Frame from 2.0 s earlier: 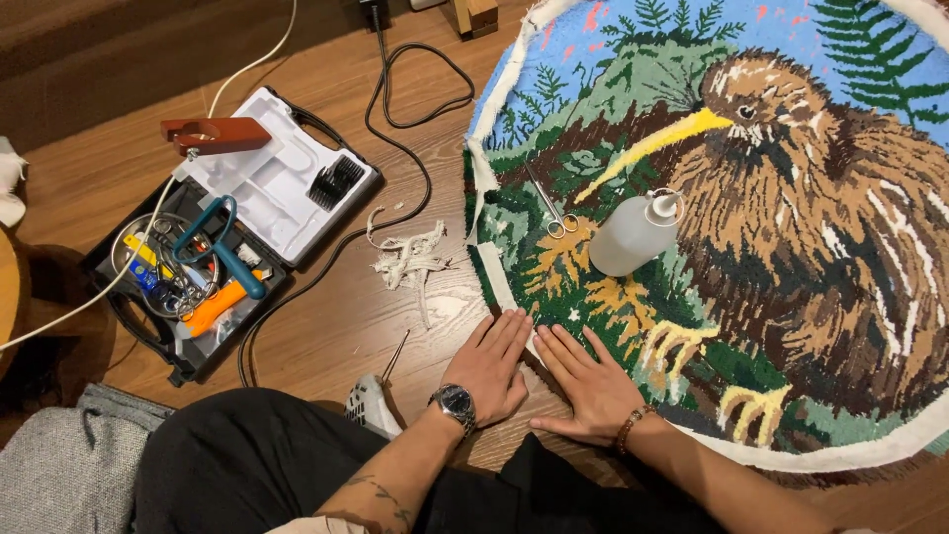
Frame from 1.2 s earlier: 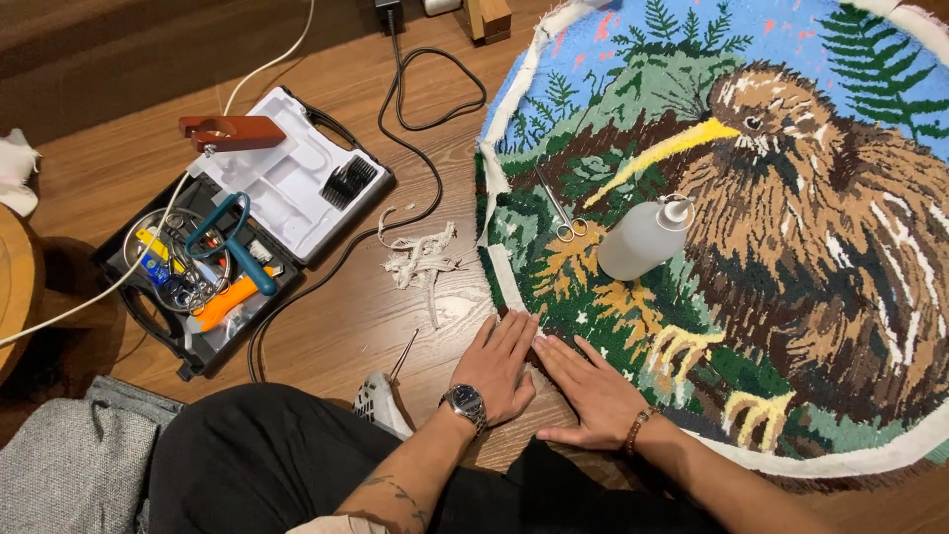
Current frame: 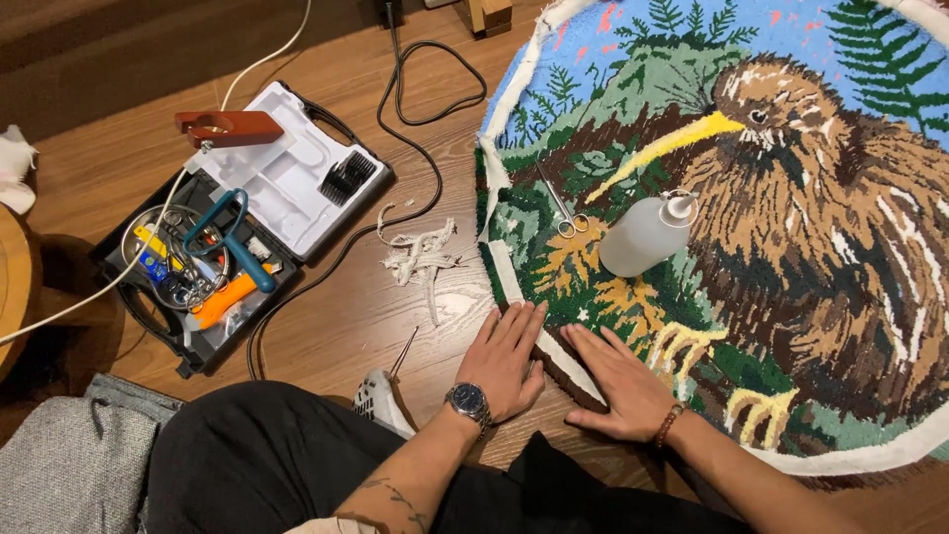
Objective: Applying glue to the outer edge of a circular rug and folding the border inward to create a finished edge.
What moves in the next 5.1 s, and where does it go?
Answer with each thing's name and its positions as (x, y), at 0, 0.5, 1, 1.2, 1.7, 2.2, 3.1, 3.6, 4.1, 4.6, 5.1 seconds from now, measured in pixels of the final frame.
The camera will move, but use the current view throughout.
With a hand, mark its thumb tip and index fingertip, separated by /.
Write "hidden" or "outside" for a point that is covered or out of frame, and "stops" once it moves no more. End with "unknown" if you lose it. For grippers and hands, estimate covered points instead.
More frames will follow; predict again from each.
left hand: (539, 364)/(537, 303) (569, 398)/(593, 376) (563, 407)/(593, 374) (565, 408)/(598, 379) (584, 415)/(620, 387) (601, 428)/(637, 405) (635, 445)/(677, 418) (637, 452)/(682, 419) (670, 463)/(718, 431) (676, 465)/(716, 429) (686, 470)/(729, 428)
right hand: (565, 412)/(569, 328) (611, 460)/(610, 369) (637, 467)/(625, 398) (631, 461)/(617, 389) (645, 457)/(636, 385) (657, 457)/(656, 382) (686, 472)/(693, 418) (691, 473)/(722, 422) (694, 473)/(721, 421) (710, 471)/(752, 424) (712, 473)/(751, 424)

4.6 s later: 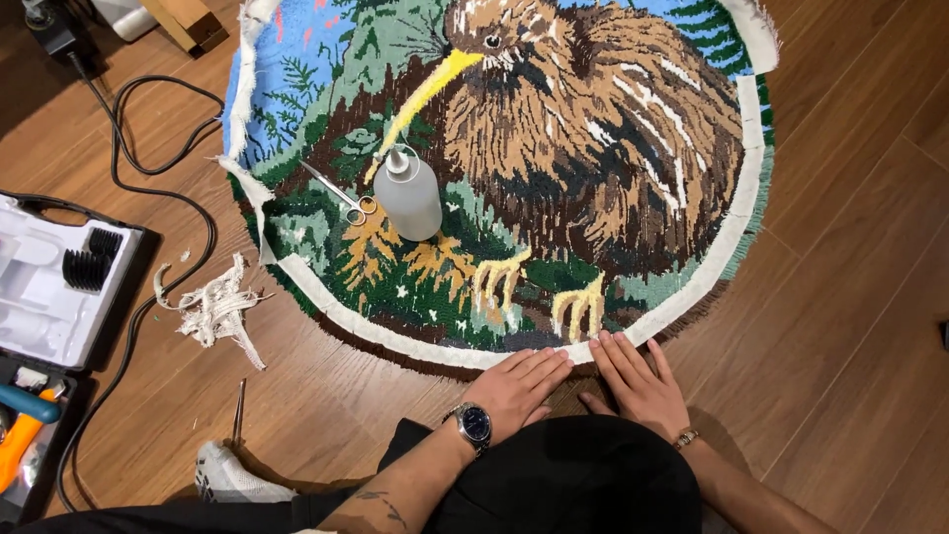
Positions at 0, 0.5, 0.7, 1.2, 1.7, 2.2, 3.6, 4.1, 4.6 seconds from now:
left hand: (549, 407)/(567, 360) (562, 405)/(580, 352) (562, 405)/(579, 352) (568, 412)/(598, 354) (626, 409)/(656, 340) (672, 413)/(678, 329) (673, 415)/(673, 329) (665, 423)/(665, 336) (576, 407)/(579, 329)
right hand: (582, 396)/(595, 341) (585, 397)/(596, 340) (590, 393)/(603, 336) (598, 389)/(615, 334) (656, 363)/(672, 304) (665, 361)/(683, 302) (662, 375)/(678, 311) (662, 375)/(672, 315) (652, 387)/(663, 319)

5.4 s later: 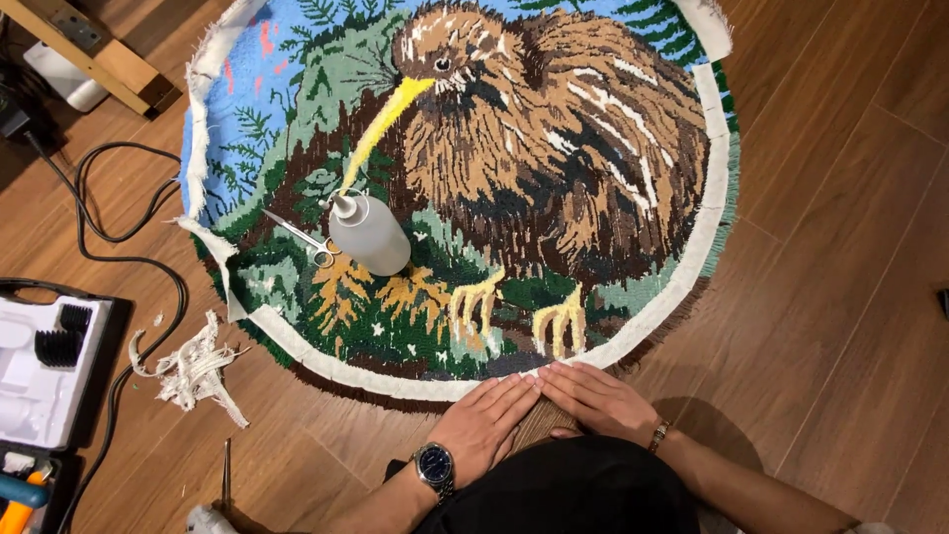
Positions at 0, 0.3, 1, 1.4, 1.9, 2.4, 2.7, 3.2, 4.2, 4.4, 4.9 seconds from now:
left hand: (516, 430)/(533, 383) (511, 434)/(535, 389) (498, 430)/(510, 382) (491, 431)/(503, 380) (481, 434)/(491, 382) (454, 449)/(465, 395) (448, 452)/(457, 396) (424, 459)/(432, 397) (363, 454)/(343, 376) (365, 455)/(344, 376) (367, 450)/(347, 367)
right hand: (549, 434)/(539, 379) (549, 430)/(540, 377) (537, 431)/(532, 369) (539, 405)/(511, 386) (535, 405)/(507, 381) (524, 417)/(479, 397) (514, 423)/(468, 399) (488, 447)/(450, 381) (396, 460)/(357, 390) (391, 466)/(354, 391) (395, 468)/(355, 390)

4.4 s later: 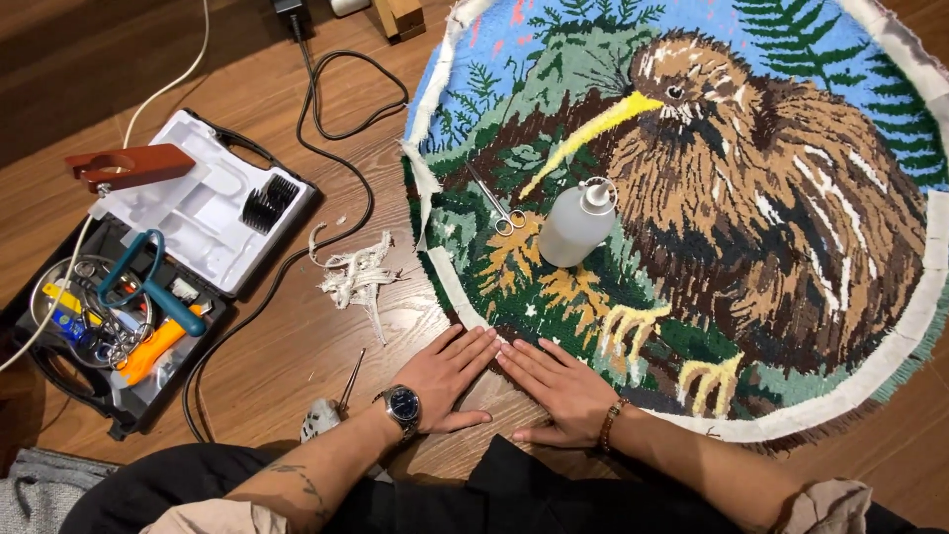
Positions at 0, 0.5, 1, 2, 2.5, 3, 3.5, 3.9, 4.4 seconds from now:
left hand: (492, 417)/(494, 339) (491, 413)/(495, 331) (487, 405)/(490, 318) (454, 351)/(449, 268) stops
right hand: (512, 438)/(502, 356) (513, 441)/(504, 356) (506, 433)/(504, 357) (428, 370)/(447, 292) stops

